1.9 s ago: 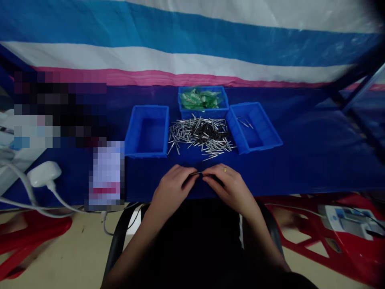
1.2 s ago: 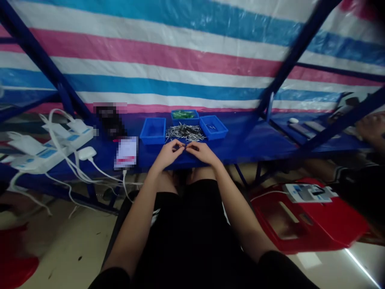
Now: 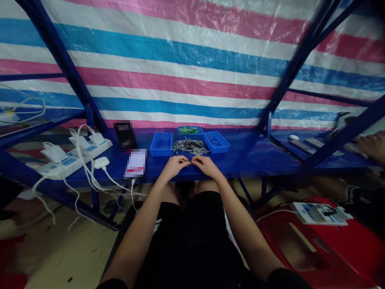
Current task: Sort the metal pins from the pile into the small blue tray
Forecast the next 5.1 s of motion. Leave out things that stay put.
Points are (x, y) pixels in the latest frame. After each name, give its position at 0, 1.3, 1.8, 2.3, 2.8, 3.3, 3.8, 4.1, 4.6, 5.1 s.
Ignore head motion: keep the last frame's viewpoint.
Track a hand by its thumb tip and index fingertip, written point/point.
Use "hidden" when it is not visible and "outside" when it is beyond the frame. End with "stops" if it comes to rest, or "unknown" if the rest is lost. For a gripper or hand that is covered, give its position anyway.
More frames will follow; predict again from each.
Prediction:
right hand: (194, 161)/(192, 163) (197, 157)/(193, 156) (188, 159)/(185, 156) (192, 155)/(192, 157) (187, 162)/(186, 164) (190, 157)/(189, 158) stops

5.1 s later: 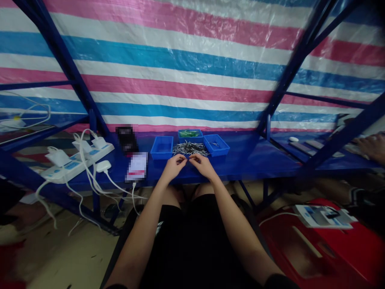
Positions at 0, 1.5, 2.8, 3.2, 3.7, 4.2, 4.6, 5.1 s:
metal pin: hidden hidden hidden (196, 149) (191, 163) stops
right hand: (191, 161)/(188, 158) (196, 156)/(194, 157) (195, 149)/(194, 150) (197, 151)/(196, 150) (193, 163)/(192, 164) (192, 165)/(191, 166) (194, 162)/(191, 162) (192, 165)/(190, 166)

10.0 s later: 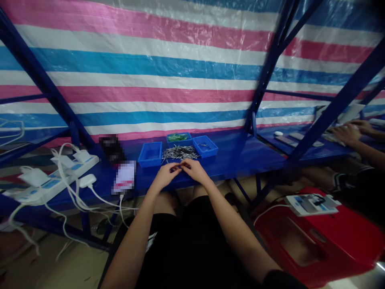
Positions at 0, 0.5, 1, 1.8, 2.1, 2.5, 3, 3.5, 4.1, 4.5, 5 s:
metal pin: (180, 165) (179, 165) (179, 165) (179, 167) (179, 166) (186, 159) hidden hidden hidden hidden hidden
left hand: (181, 170)/(181, 166) (178, 168)/(179, 167) stops
right hand: (183, 167)/(179, 166) (182, 166)/(180, 167) (182, 165)/(179, 165) (182, 167)/(180, 167) (183, 165)/(182, 167) (186, 162)/(186, 163) (188, 163)/(187, 161) (189, 161)/(188, 162) (180, 166)/(178, 167) (181, 165)/(179, 165) (179, 169)/(177, 170)

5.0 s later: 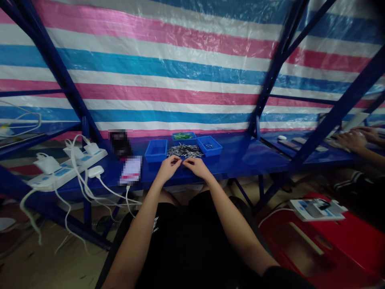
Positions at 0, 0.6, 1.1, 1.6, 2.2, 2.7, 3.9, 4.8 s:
right hand: (184, 163)/(182, 165) (184, 164)/(182, 163) (187, 160)/(186, 161) (185, 164)/(183, 165) (187, 161)/(185, 162) (190, 156)/(189, 159) (195, 154)/(201, 143) (193, 161)/(187, 158)

